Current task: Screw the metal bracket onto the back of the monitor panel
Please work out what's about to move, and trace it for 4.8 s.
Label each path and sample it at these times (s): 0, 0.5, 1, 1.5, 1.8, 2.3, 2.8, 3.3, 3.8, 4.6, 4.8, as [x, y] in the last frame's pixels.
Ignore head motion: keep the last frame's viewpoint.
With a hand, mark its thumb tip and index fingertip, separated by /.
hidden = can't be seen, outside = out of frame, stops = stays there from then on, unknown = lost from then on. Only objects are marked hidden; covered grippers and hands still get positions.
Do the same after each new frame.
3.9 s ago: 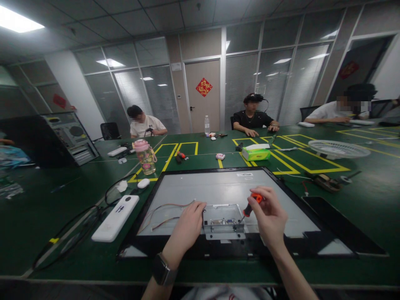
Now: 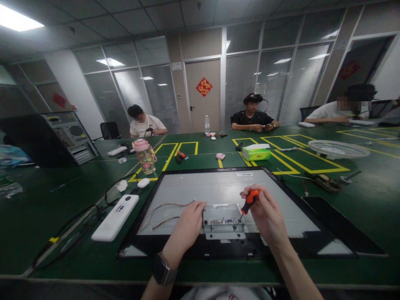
right hand: [260, 193]/[252, 191] [261, 193]/[255, 194] [264, 191]/[255, 196] [259, 193]/[251, 189] [259, 193]/[252, 188] [259, 193]/[253, 191] [257, 195]/[254, 195] [257, 196]/[253, 194] [257, 195]/[251, 188] [252, 196]/[250, 190] [257, 195]/[250, 186]

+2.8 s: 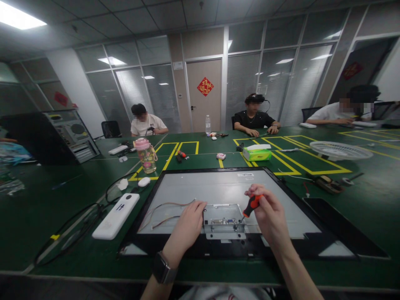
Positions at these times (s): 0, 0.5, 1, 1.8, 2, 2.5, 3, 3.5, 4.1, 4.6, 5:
right hand: [259, 196]/[255, 195] [258, 196]/[254, 194] [259, 195]/[252, 188] [253, 196]/[252, 190] [258, 196]/[252, 186] [259, 195]/[253, 188] [261, 193]/[253, 186] [261, 194]/[254, 193] [254, 196]/[253, 191] [255, 196]/[256, 196] [261, 195]/[257, 193]

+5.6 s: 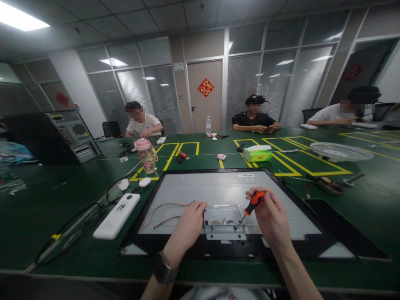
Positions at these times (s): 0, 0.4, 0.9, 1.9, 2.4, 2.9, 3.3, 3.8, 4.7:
right hand: [265, 193]/[257, 192] [264, 194]/[257, 194] [261, 195]/[256, 191] [253, 196]/[252, 192] [257, 195]/[252, 188] [261, 195]/[253, 185] [261, 196]/[252, 187] stops

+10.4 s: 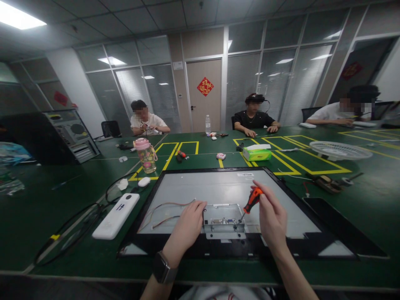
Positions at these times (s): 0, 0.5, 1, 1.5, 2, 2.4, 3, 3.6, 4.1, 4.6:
right hand: [258, 194]/[252, 184] [259, 195]/[251, 185] [255, 196]/[251, 187] [252, 197]/[253, 194] [262, 194]/[255, 194] [259, 194]/[254, 192] [257, 194]/[252, 189] [258, 195]/[252, 189] [257, 196]/[254, 192] [257, 195]/[253, 188]

